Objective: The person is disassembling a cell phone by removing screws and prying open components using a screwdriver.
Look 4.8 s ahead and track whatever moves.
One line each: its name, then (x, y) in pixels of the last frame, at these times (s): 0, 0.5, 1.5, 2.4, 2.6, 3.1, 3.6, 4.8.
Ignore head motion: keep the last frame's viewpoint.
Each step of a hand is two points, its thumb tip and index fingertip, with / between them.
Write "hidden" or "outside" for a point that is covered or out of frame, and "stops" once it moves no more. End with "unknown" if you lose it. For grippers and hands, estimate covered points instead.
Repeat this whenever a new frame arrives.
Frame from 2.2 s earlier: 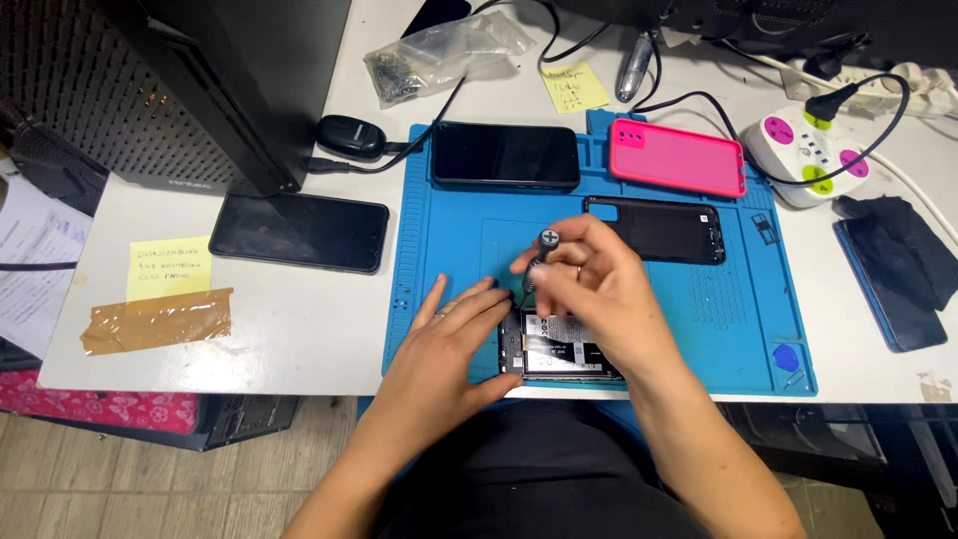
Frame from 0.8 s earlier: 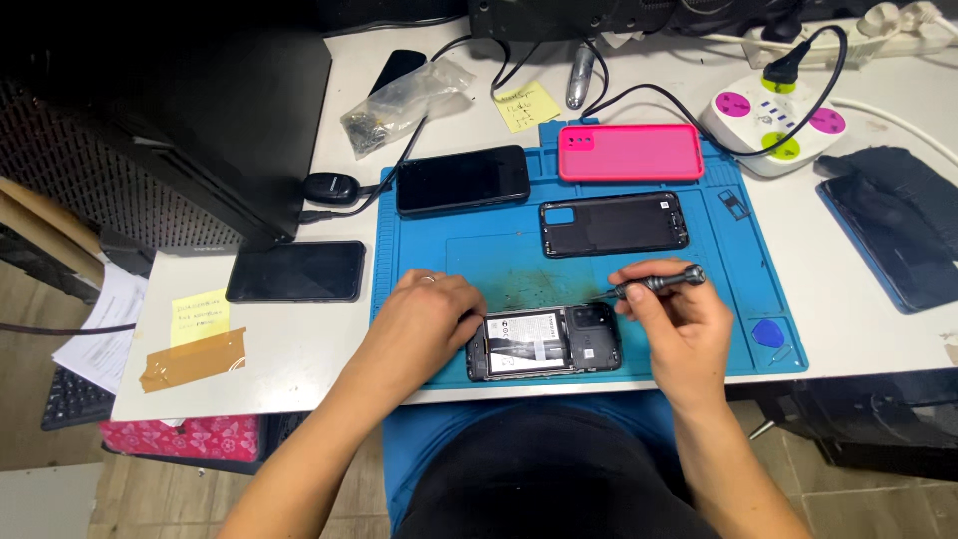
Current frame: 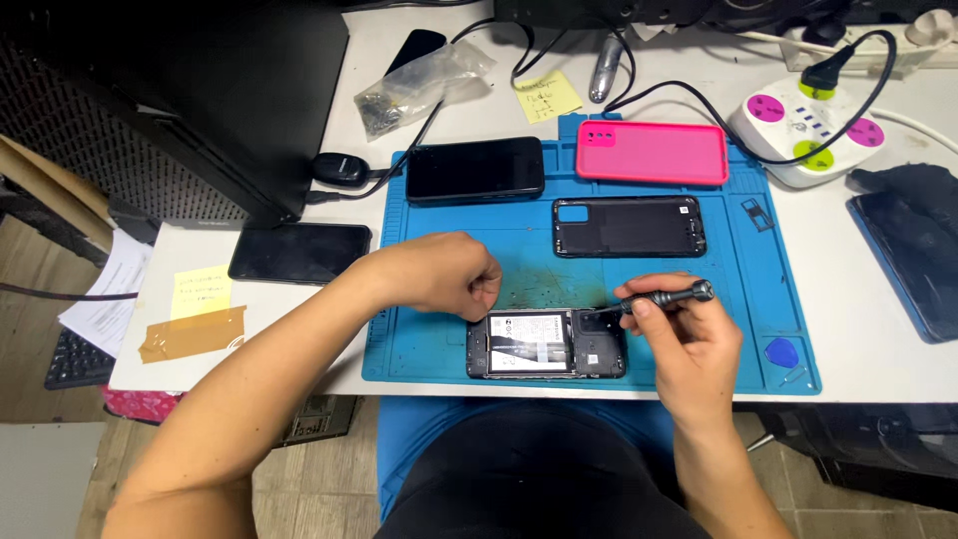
metal precision screwdriver: (659, 299) (657, 298) (668, 298) (669, 294) (666, 293) (659, 291) (539, 429) (514, 433)
left hand: (475, 316)/(478, 312) (370, 290)/(380, 291) (395, 294)/(401, 291) (481, 379)/(467, 277) (480, 379)/(463, 276) (477, 380)/(458, 275) (476, 378)/(457, 278) (477, 375)/(463, 282)
right hand: (637, 299)/(635, 290) (638, 297)/(637, 286) (649, 293)/(649, 283) (655, 290)/(658, 284) (651, 289)/(653, 284) (644, 292)/(647, 284) (524, 427)/(519, 407) (505, 437)/(503, 436)

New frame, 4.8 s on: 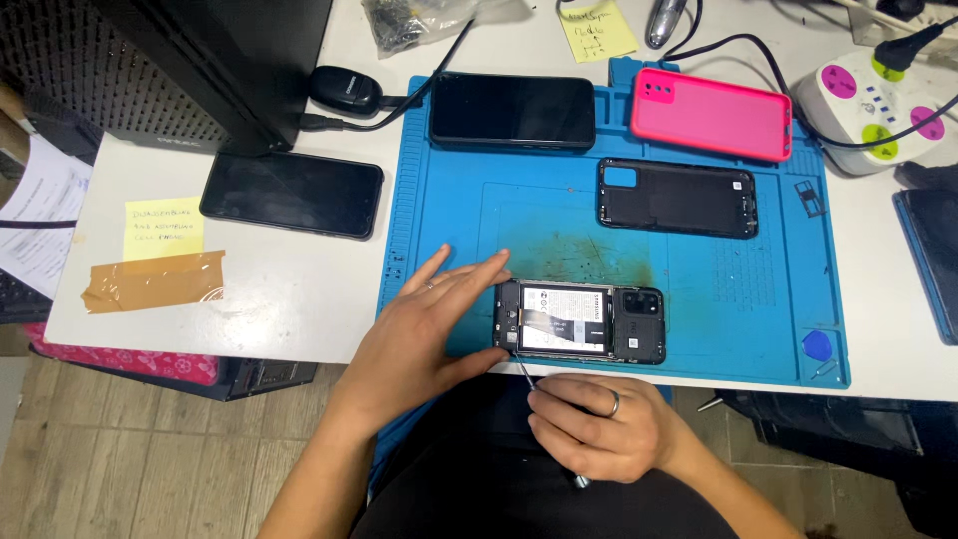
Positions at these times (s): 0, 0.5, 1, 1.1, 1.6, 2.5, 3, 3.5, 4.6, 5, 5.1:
metal precision screwdriver: (551, 424) (556, 425) (563, 424) (564, 423) (547, 351) (525, 414) (519, 415) (521, 414) (529, 411) stops
left hand: (507, 356)/(508, 253) (508, 355)/(510, 255) (504, 358)/(511, 260) (503, 358)/(511, 262) (504, 357)/(508, 262) (505, 353)/(507, 256) (506, 351)/(507, 262) (508, 354)/(509, 280) (509, 349)/(512, 287) stops
right hand: (540, 428)/(538, 426) (545, 424)/(540, 424) (558, 426)/(548, 420) (559, 427)/(547, 418) (533, 364)/(534, 344) (514, 399)/(526, 411) (513, 409)/(503, 410) (511, 407)/(504, 408) (522, 412)/(512, 394) (523, 403)/(508, 388) (522, 402)/(508, 385)

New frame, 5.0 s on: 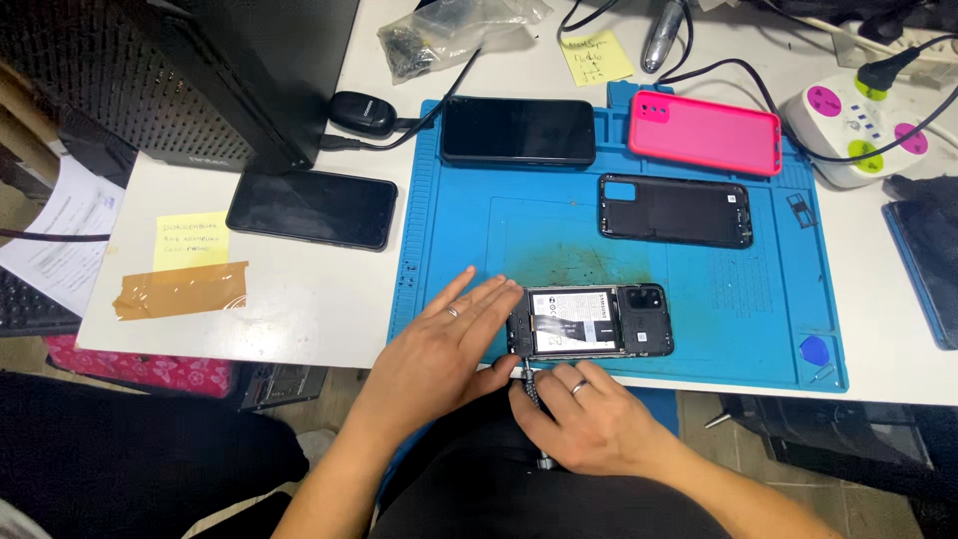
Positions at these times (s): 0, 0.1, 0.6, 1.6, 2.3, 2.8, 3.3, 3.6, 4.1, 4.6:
metal precision screwdriver: (534, 407) (538, 410) (553, 414) (556, 282) (534, 278) (530, 282) (530, 278) (551, 281) (743, 291) (714, 282)
left hand: (519, 352)/(520, 292) (519, 351)/(520, 293) (521, 355)/(518, 289) (519, 360)/(506, 267) (517, 361)/(502, 266) (515, 361)/(492, 259) (517, 361)/(492, 259) (519, 362)/(494, 261) (519, 360)/(506, 263) (523, 356)/(517, 270)
right hand: (533, 402)/(517, 389) (532, 402)/(517, 387) (542, 405)/(527, 387) (542, 294)/(541, 278) (527, 294)/(524, 275) (525, 293)/(525, 278) (532, 285)/(518, 277) (540, 292)/(544, 279) (734, 288)/(748, 282) (676, 309)/(684, 295)

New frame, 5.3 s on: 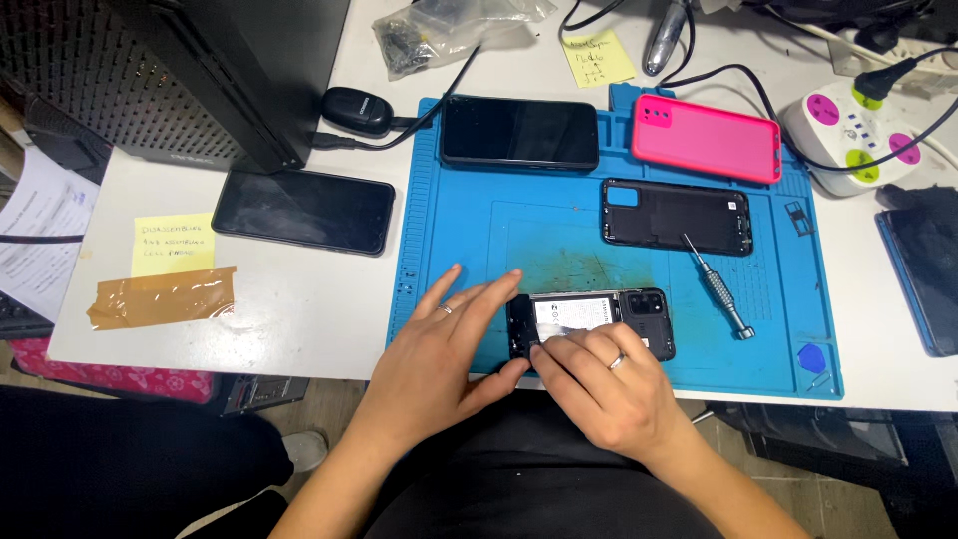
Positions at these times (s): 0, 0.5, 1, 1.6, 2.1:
small black plastic phone cover plate: (521, 325) (516, 347) (426, 312) (416, 301) (413, 295)
left hand: (527, 362)/(517, 275) (496, 335)/(499, 321) (392, 313)/(393, 310) (394, 325)/(389, 320) (389, 326)/(380, 310)
right hand: (544, 362)/(540, 351) (541, 375)/(543, 370) (539, 339)/(546, 326) (545, 340)/(548, 335) (545, 336)/(545, 335)

